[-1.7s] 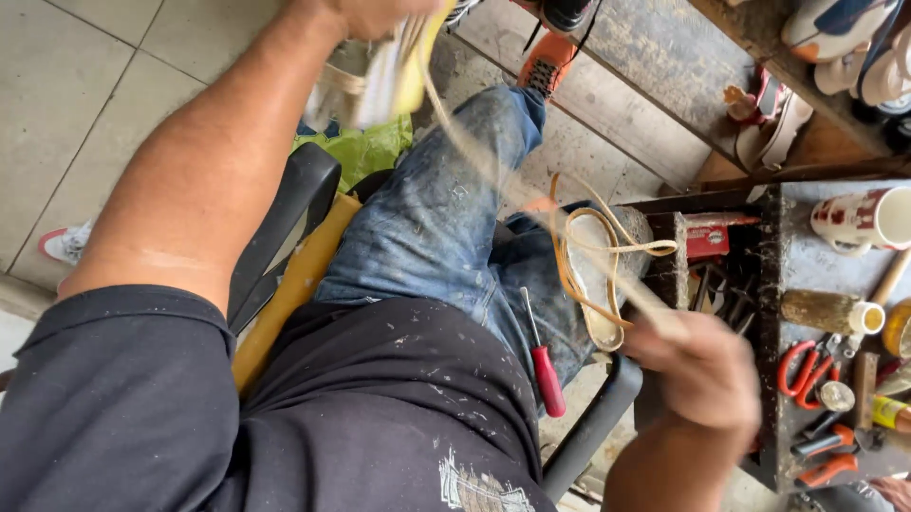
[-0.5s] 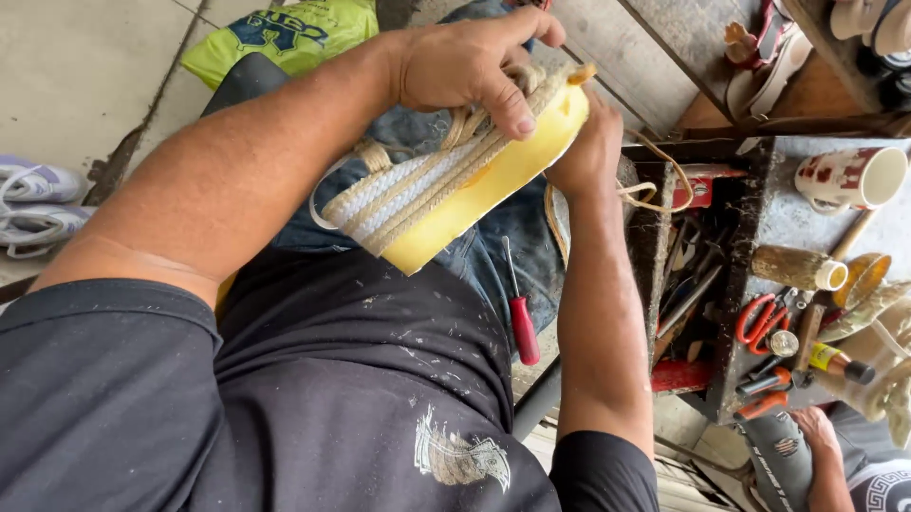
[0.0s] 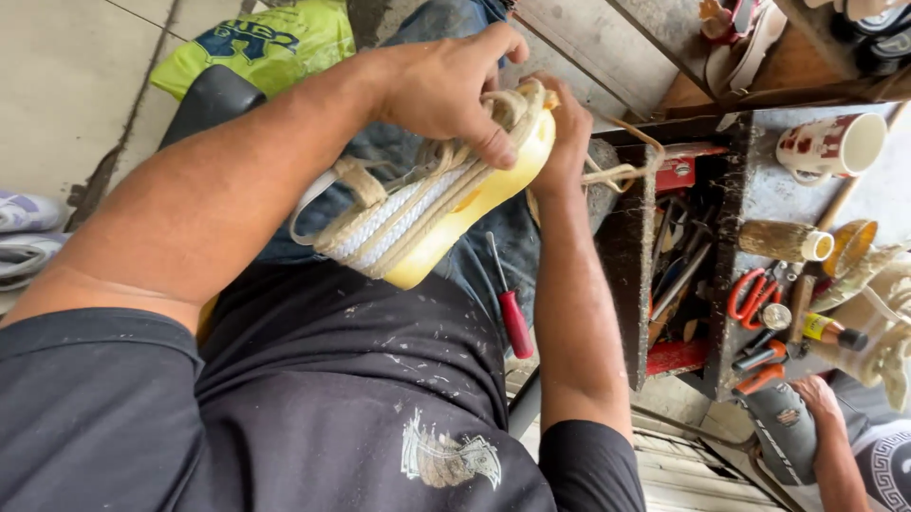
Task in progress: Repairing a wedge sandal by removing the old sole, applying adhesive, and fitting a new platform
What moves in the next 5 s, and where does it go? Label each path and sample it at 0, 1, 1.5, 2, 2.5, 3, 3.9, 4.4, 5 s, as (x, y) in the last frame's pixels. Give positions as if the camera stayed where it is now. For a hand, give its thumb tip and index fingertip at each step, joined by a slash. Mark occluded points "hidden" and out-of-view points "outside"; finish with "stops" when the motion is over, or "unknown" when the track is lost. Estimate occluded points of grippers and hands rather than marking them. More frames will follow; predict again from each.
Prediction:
yellow wedge sandal: (434, 192) (359, 56) outside (432, 162) (457, 202) (488, 223) (537, 207) (608, 182) (630, 186)
long beige trim strip: (615, 168) (502, 179) (693, 211) (583, 179) (602, 143) (581, 150) (592, 172) stops
right hand: (510, 95)/(523, 86) (460, 265)/(482, 281) (833, 389)/(802, 360) (682, 135)/(765, 26) (503, 192)/(515, 185) (607, 127)/(619, 131) (533, 247)/(538, 182) (587, 211)/(559, 177) (591, 190)/(567, 172)

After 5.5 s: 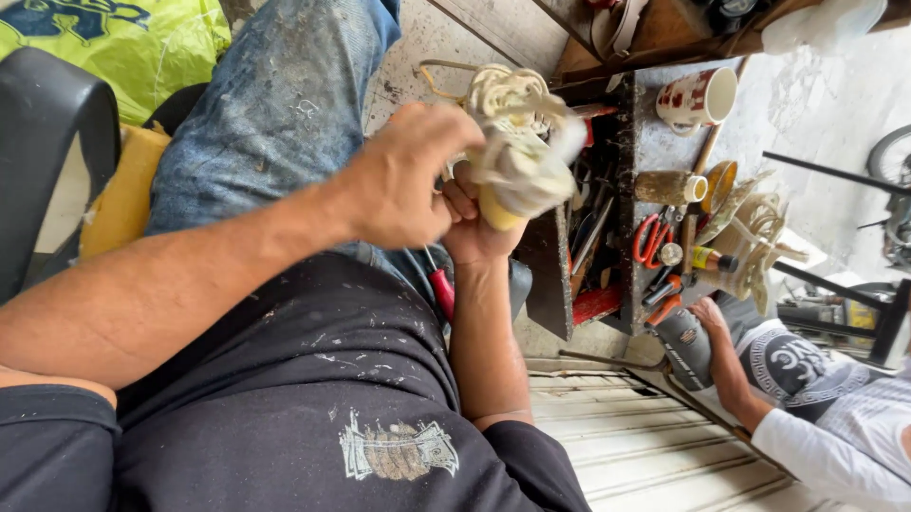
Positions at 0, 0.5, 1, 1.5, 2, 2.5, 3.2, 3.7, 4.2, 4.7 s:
yellow wedge sandal: (515, 149) (426, 148) (410, 152) (410, 154) (422, 142) (437, 186) (447, 127) (416, 115) (452, 178) (469, 196)
left hand: (436, 199)/(480, 152) (423, 169)/(397, 131) (384, 159)/(383, 139) (382, 156)/(383, 140) (402, 149)/(411, 116) (418, 182)/(437, 171) (429, 119)/(440, 101) (399, 106)/(403, 77) (442, 170)/(449, 147) (471, 182)/(480, 161)
right hand: (520, 161)/(497, 152) (430, 173)/(470, 148) (414, 186)/(457, 156) (415, 188)/(456, 160) (493, 222)/(511, 201) (662, 283)/(669, 284) (453, 281)/(458, 279) (481, 234)/(500, 213) (658, 240)/(665, 242) (683, 208)/(690, 196)

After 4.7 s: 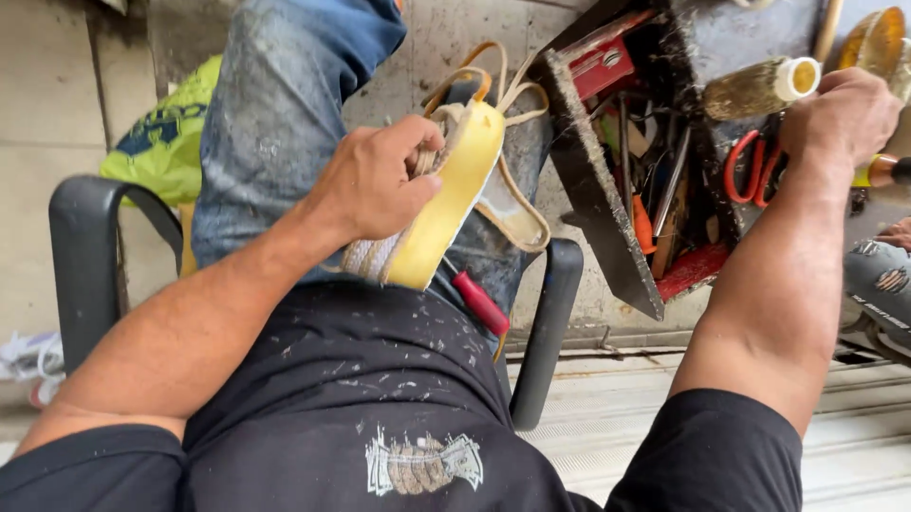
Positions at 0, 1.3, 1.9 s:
yellow wedge sandal: (431, 196) (412, 204) (420, 205)
left hand: (428, 180)/(433, 154) (386, 233)/(387, 181) (402, 230)/(403, 187)
right hand: (807, 108)/(814, 87) (846, 211)/(862, 203) (826, 219)/(867, 183)

